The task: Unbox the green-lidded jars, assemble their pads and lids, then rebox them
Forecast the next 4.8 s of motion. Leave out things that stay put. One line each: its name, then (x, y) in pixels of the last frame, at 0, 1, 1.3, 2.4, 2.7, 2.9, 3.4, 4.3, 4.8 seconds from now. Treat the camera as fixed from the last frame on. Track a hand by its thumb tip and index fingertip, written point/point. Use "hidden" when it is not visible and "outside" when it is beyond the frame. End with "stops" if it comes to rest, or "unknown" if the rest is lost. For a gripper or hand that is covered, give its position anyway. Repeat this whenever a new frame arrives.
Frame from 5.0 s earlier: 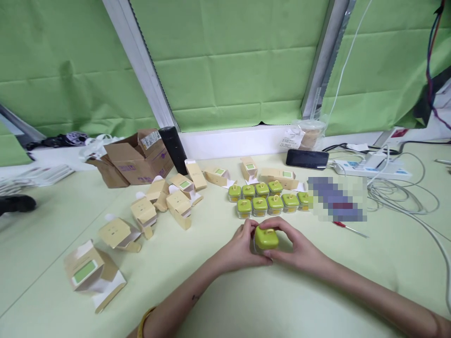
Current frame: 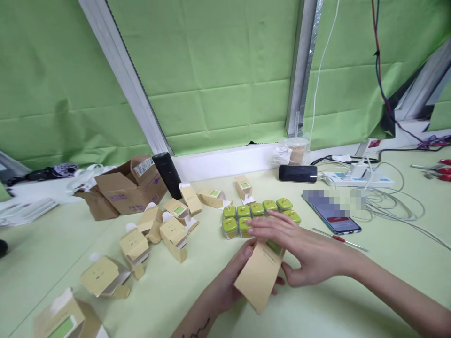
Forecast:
green-lidded jar: (292, 217) (292, 217) (292, 217) (292, 217) (292, 217) (292, 217) (292, 217) (294, 222) (257, 235)
small tan carton with green label: (261, 272) (249, 277) (255, 265) (253, 236) (256, 239) (257, 238) (256, 240) (274, 269) (275, 263)
left hand: (247, 242)/(268, 240) (242, 241)/(267, 269) (235, 234)/(264, 257) (255, 250)/(237, 218) (260, 260)/(246, 223) (262, 267)/(247, 228) (265, 267)/(248, 239) (279, 291)/(263, 261) (278, 280)/(257, 249)
right hand: (288, 264)/(251, 237) (290, 250)/(276, 229) (278, 274)/(262, 243) (279, 282)/(269, 266) (280, 262)/(272, 257) (280, 260)/(272, 253) (276, 262)/(270, 254) (296, 215)/(296, 220) (265, 226)/(264, 232)

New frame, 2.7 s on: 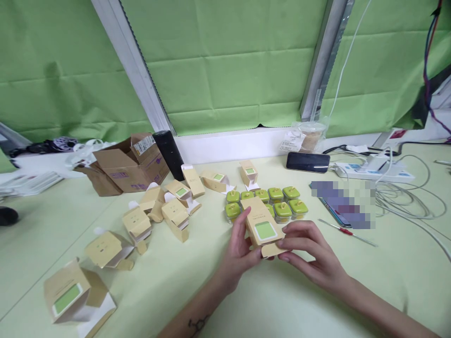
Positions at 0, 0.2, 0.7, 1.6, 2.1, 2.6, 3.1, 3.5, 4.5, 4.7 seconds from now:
green-lidded jar: (298, 209) (298, 209) (298, 209) (301, 211) (263, 223) (278, 234) (276, 246) hidden hidden hidden
small tan carton with green label: (261, 226) (262, 226) (261, 227) (277, 256) (278, 251) stops
left hand: (266, 249)/(250, 210) (268, 256)/(252, 214) (269, 255)/(252, 225) (280, 277)/(266, 248) (280, 267)/(259, 235) (280, 268)/(261, 240) (280, 270)/(267, 236) (279, 272)/(272, 239) (280, 272)/(271, 234) (281, 273)/(273, 242)
right hand: (285, 251)/(277, 246) (285, 249)/(278, 242) (281, 251)/(276, 242) (304, 204)/(302, 209) (273, 214)/(270, 220) (285, 229)/(283, 236) (284, 249)/(272, 238) (289, 248)/(287, 238) (271, 231)/(268, 228) (274, 230)/(273, 236)

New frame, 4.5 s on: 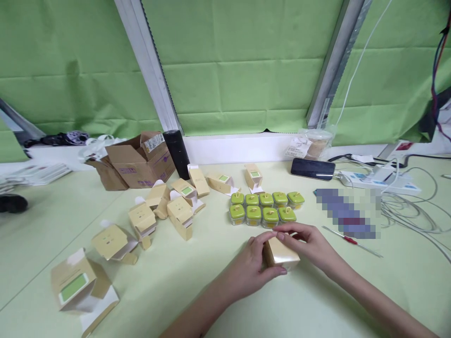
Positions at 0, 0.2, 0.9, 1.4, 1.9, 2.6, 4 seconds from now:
small tan carton with green label: (281, 253) (281, 254) (281, 175) (281, 176) stops
small tan carton with green label: (253, 177) (253, 177) (253, 177) (252, 173) (262, 196) (273, 218) (281, 223)
left hand: (283, 275)/(276, 237) (285, 276)/(277, 245) (282, 294)/(278, 258) (280, 299)/(278, 258) (275, 257)/(246, 217) (274, 244)/(259, 213) (273, 243)/(265, 217)
right hand: (276, 233)/(272, 230) (279, 233)/(278, 239) (278, 175)/(276, 168) (252, 171)/(253, 166) (266, 209)/(273, 181) (289, 291)/(290, 242) (302, 255)/(295, 247)

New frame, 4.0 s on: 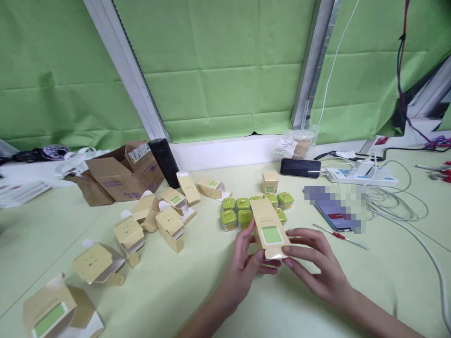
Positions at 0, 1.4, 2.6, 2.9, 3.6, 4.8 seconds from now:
green-lidded jar: (281, 217) (277, 218) (280, 247) (281, 258) hidden hidden
small tan carton with green label: (268, 228) (275, 260) (279, 259) (281, 264) (277, 259) (277, 261)
left hand: (262, 249)/(255, 222) (269, 278)/(265, 248) (275, 280)/(262, 247) (271, 278)/(271, 254) (275, 279)/(262, 243) (278, 283)/(266, 244)
right hand: (292, 258)/(283, 251) (281, 210)/(282, 212) (280, 238)/(288, 252) (299, 284)/(292, 262) (272, 232)/(272, 239) (274, 243)/(271, 248)

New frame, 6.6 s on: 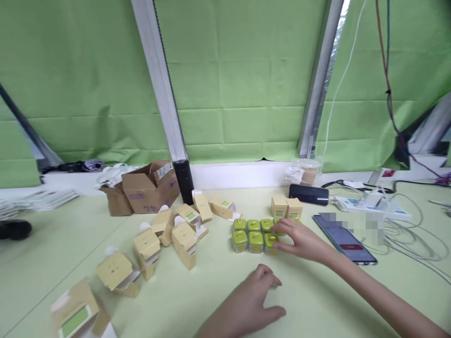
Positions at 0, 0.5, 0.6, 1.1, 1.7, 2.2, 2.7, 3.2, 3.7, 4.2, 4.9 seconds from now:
green-lidded jar: (271, 243) (285, 260) (285, 260) hidden hidden hidden (293, 254) hidden hidden hidden hidden
small tan carton with green label: (185, 244) (187, 232) (193, 252) (274, 248) (283, 245) (279, 242) (276, 238) (278, 242) (279, 241) (277, 240) (279, 259)
left hand: (283, 316)/(284, 287) (192, 260)/(202, 242) (190, 257)/(204, 248) (257, 257)/(250, 243) (279, 277)/(264, 239) (278, 273)/(271, 245) (270, 258)/(273, 245) (271, 261)/(276, 248) (270, 261)/(273, 243) (278, 271)/(278, 250) (278, 281)/(268, 244)
right hand: (275, 243)/(271, 232) (291, 268)/(284, 257) (290, 269)/(283, 256) (301, 250)/(284, 228) (298, 252)/(295, 227) (292, 273)/(296, 233) (307, 284)/(297, 279) (300, 272)/(297, 256) (305, 272)/(299, 267) (301, 272)/(294, 267) (291, 253)/(286, 242)

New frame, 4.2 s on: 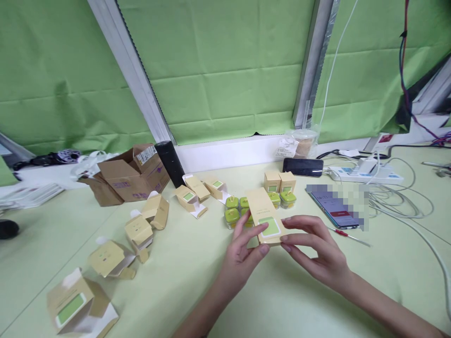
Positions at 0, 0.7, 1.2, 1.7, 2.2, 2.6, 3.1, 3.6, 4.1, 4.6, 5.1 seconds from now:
green-lidded jar: hidden hidden (283, 219) (279, 234) hidden hidden hidden hidden hidden hidden hidden
small tan carton with green label: (265, 218) (269, 234) (275, 255) (278, 253) (280, 253) (277, 248) (277, 252) (276, 253) (269, 175) (259, 182) (258, 182)
left hand: (265, 247)/(266, 227) (266, 255)/(256, 221) (271, 277)/(264, 254) (270, 272)/(261, 247) (272, 272)/(272, 241) (273, 255)/(273, 243) (275, 258)/(267, 236) (274, 258)/(272, 242) (259, 239)/(262, 251) (265, 250)/(265, 256) (269, 259)/(265, 257)
right hand: (288, 245)/(281, 242) (281, 227)/(276, 217) (294, 207)/(290, 214) (286, 233)/(282, 235) (287, 243)/(278, 232) (277, 239)/(275, 234) (273, 232)/(274, 239) (272, 236)/(270, 235) (270, 181)/(270, 166) (255, 176)/(253, 172) (214, 182)/(214, 177)

